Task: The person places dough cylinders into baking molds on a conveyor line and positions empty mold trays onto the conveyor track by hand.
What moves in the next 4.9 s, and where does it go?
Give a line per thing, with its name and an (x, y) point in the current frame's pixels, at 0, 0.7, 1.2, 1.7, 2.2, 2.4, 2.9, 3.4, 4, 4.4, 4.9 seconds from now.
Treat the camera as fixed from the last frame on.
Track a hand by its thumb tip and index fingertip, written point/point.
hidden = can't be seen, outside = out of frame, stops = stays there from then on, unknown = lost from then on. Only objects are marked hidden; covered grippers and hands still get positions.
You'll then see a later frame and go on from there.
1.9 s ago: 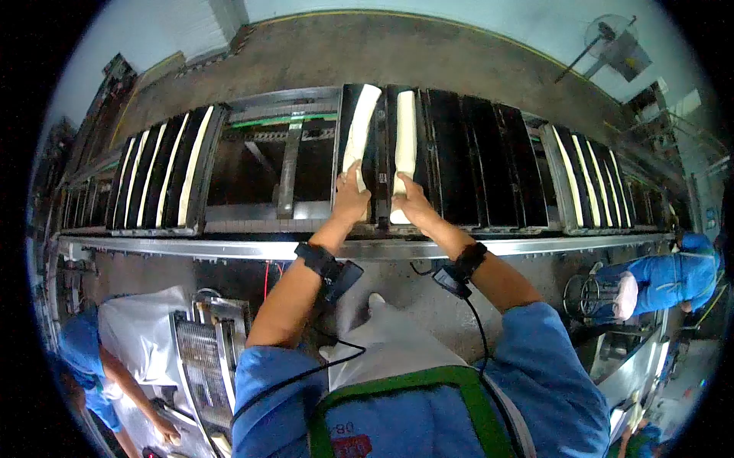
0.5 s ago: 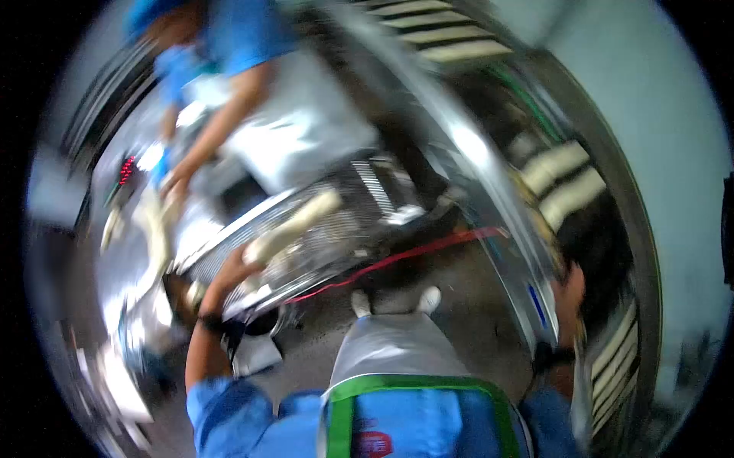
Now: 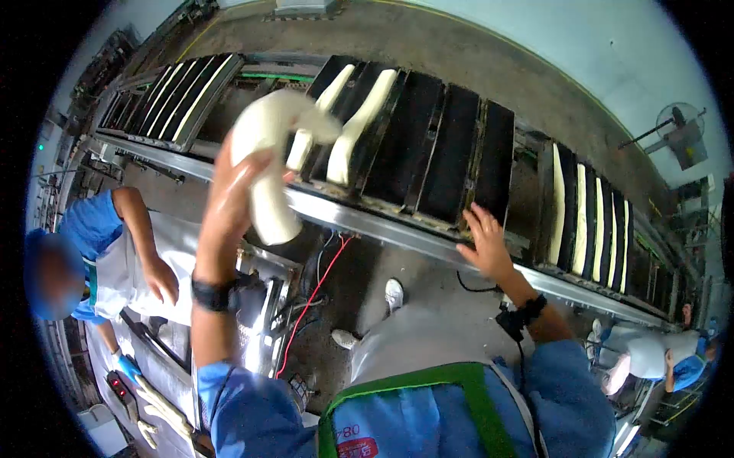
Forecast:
long dough cylinder: (264, 137) (323, 88) (323, 88) (323, 88) (323, 88) (323, 88) (323, 88) (323, 88) (323, 88) (323, 88) hidden
long dough cylinder: hidden (221, 438) (232, 403) (214, 411) (411, 123) (418, 128) stops
long dough cylinder: hidden hidden hidden hidden hidden hidden hidden hidden hidden outside (252, 443)
black five-slot mold tray: (407, 140) (385, 135) (354, 138) (334, 127) (356, 113) (361, 106) (278, 114) stops
left hand: (268, 146)/(268, 121) (309, 260)/(304, 240) (234, 425)/(228, 423) (216, 422)/(199, 407) (427, 126)/(395, 116) (402, 146)/(393, 129) (355, 318)/(348, 306) (307, 455)/(302, 451) (286, 451)/(279, 445) (288, 443)/(276, 440) (252, 443)/(254, 447)
right hand: (461, 247)/(469, 212) (472, 230)/(475, 219) (430, 230)/(431, 219) (417, 223)/(420, 207) (425, 227)/(423, 209) (435, 224)/(428, 207) (514, 248)/(512, 233) (428, 347)/(419, 335) (432, 376)/(425, 364) (457, 357)/(455, 345) (449, 376)/(446, 363)

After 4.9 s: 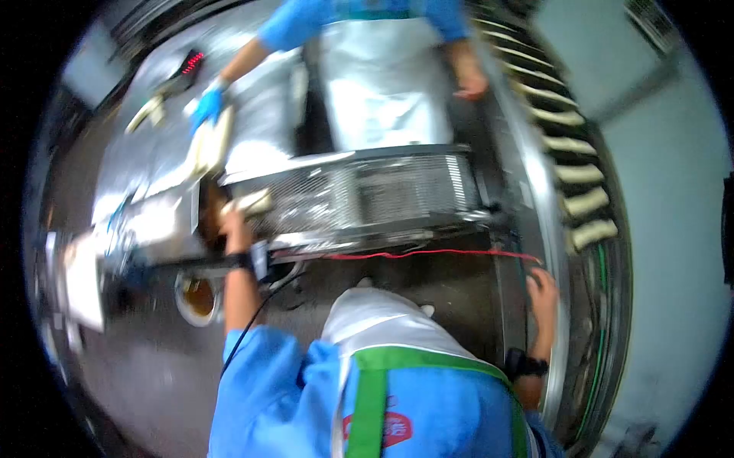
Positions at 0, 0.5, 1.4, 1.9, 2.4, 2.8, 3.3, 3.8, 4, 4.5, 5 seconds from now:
long dough cylinder: (249, 205) (267, 197) (320, 220) (379, 219) (436, 216) (488, 218) (552, 252) (647, 321) (659, 336) (614, 342) (618, 329)
long dough cylinder: hidden hidden hidden (216, 209) (241, 197) (261, 193) (294, 193) (423, 174) (496, 187) (616, 253) (659, 322)
left hand: (238, 209)/(228, 216) (248, 192)/(251, 195) (348, 222)/(343, 220) (378, 223)/(386, 220) (231, 194)/(229, 211) (253, 187)/(249, 190) (312, 159)/(310, 159) (405, 154)/(404, 151) (455, 163)/(452, 158) (587, 231)/(581, 218) (659, 308)/(660, 304)
right hand: (531, 280)/(534, 272) (523, 304)/(528, 296) (363, 240)/(366, 206) (401, 224)/(400, 215) (466, 224)/(460, 217) (476, 221)/(468, 212) (537, 236)/(526, 225) (632, 316)/(629, 308) (657, 331)/(657, 326) (578, 347)/(582, 351) (585, 331)/(591, 330)

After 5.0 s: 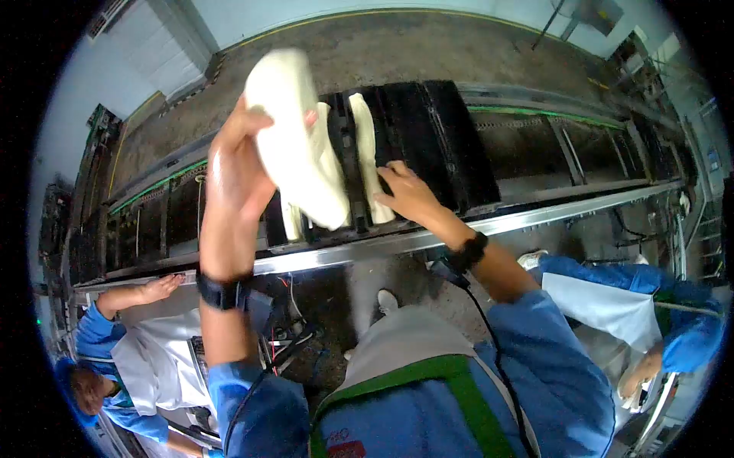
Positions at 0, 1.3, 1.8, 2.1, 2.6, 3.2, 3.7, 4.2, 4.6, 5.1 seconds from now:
long dough cylinder: (366, 155) (216, 247) (216, 247) (216, 247) (216, 247) (216, 247) (216, 247) (216, 247) hidden hidden
long dough cylinder: (287, 126) (278, 212) (278, 212) (278, 212) (278, 212) (278, 212) (278, 212) (278, 212) hidden hidden
long dough cylinder: hidden hidden hidden hidden outside outside outside (250, 399) (371, 224) (635, 151)
black five-slot mold tray: (378, 155) (245, 225) (253, 190) (230, 204) (235, 217) (169, 194) stops
left hand: (266, 113)/(283, 79) outside outside outside outside outside outside (278, 438)/(258, 417) (463, 308)/(432, 265) (470, 260)/(470, 247)
right hand: (379, 194)/(384, 171) (334, 216)/(342, 205) (373, 200)/(375, 176) (367, 207)/(370, 188) (357, 235)/(348, 215) (385, 278)/(377, 263) (393, 294)/(387, 280) (338, 385)/(331, 375) (473, 309)/(439, 251) (626, 142)/(608, 125)

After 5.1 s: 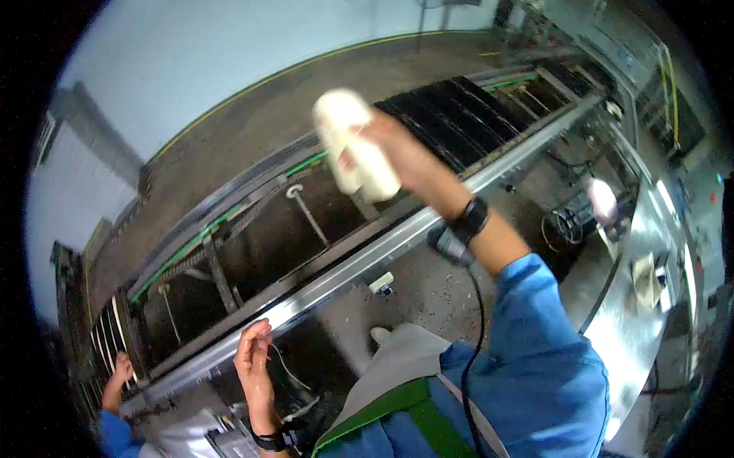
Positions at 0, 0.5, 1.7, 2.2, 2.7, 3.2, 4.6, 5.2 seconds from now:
long dough cylinder: (350, 137) (380, 156) (116, 354) stops
long dough cylinder: hidden hidden outside outside outside (128, 416) (106, 338) (106, 338)
black five-slot mold tray: (447, 124) (447, 124) (277, 257) (227, 312) (195, 297) (173, 305) (147, 358) (147, 374)
left hand: (261, 339)/(265, 327) (260, 372)/(262, 365) outside outside outside (139, 427)/(126, 408) (258, 452)/(242, 449) outside
right hand: (353, 129)/(339, 125) (395, 156)/(391, 160) (265, 282)/(281, 263) (217, 345)/(205, 331) (240, 328)/(228, 305) (249, 313)/(237, 291) (211, 344)/(203, 335) (204, 354)/(199, 347)

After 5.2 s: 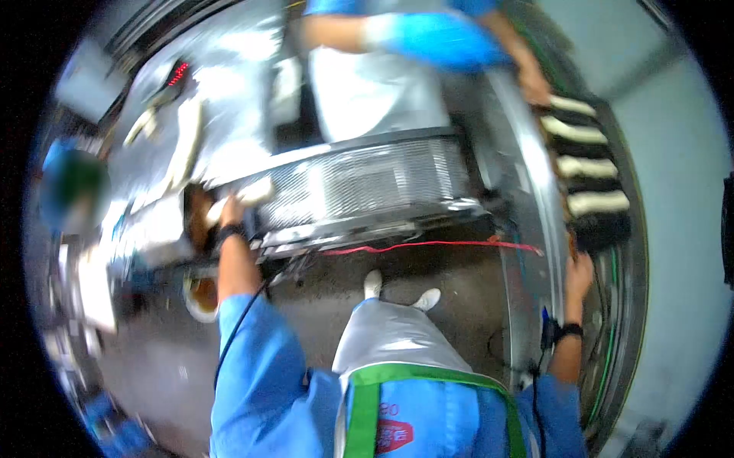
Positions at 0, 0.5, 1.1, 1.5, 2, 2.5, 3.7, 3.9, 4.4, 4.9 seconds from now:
long dough cylinder: (244, 197) (299, 183) (586, 192) (572, 160) (553, 128) (530, 66) stops
long dough cylinder: hidden hidden hidden hidden hidden hidden hidden hidden (220, 205) (242, 200)
black five-slot mold tray: (585, 172) (609, 185) (653, 187) stops
black five-slot mold tray: hidden (598, 442) (598, 442) (598, 442) (598, 442) (603, 405) (599, 274) (599, 265) (593, 225) (585, 189)
left hand: (235, 195)/(238, 204) (299, 164)/(309, 156) (594, 200)/(592, 191) (575, 178)/(585, 177) (585, 167)/(591, 159) (541, 269)/(543, 263) (287, 221)/(283, 210) (291, 215)/(287, 202) (285, 217)/(276, 204) (222, 210)/(219, 207)
right hand: (571, 259)/(577, 256) (570, 264)/(580, 256) (585, 347)/(591, 339) (579, 366)/(584, 361) (583, 359)/(591, 353) (573, 374)/(570, 384) (566, 308)/(578, 312) (568, 291)/(579, 296) (563, 254)/(578, 251) (562, 258)/(581, 250)

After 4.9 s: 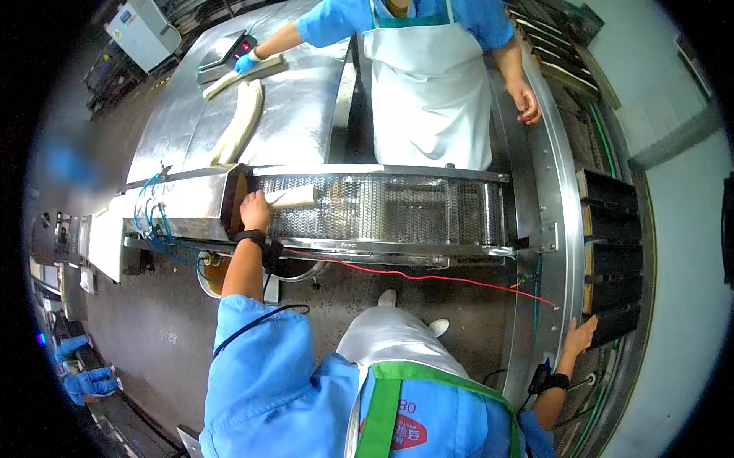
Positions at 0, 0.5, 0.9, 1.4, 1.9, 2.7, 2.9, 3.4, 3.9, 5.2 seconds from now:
long dough cylinder: (287, 198) (314, 196) (552, 192) (607, 260) (610, 274) stops
long dough cylinder: hidden hidden hidden hidden (292, 202) (308, 205) (426, 199) (641, 307) (622, 315) (620, 292)
black five-slot mold tray: (611, 258) (613, 234) (620, 246) (625, 247) (615, 247) (615, 251) stops
black five-slot mold tray: hidden hidden (586, 454) (586, 454) (586, 454) (586, 454) (586, 454) (586, 454) (586, 454) (581, 424)
left hand: (263, 202)/(260, 199) (282, 206)/(278, 194) (575, 199)/(563, 175) (597, 270)/(601, 262) (426, 249)/(432, 230) (287, 184)/(293, 180) (401, 178)/(399, 164) (634, 311)/(636, 296) (595, 314)/(600, 312) (602, 319)/(603, 316)
right hand: (576, 318)/(595, 314) (583, 314)/(590, 315) (581, 317)/(590, 315) (585, 316)/(593, 314) (585, 328)/(594, 322) (579, 338)/(588, 334) (578, 337)/(587, 335) (582, 342)/(591, 337) (576, 366)/(592, 356) (554, 455)/(553, 456)

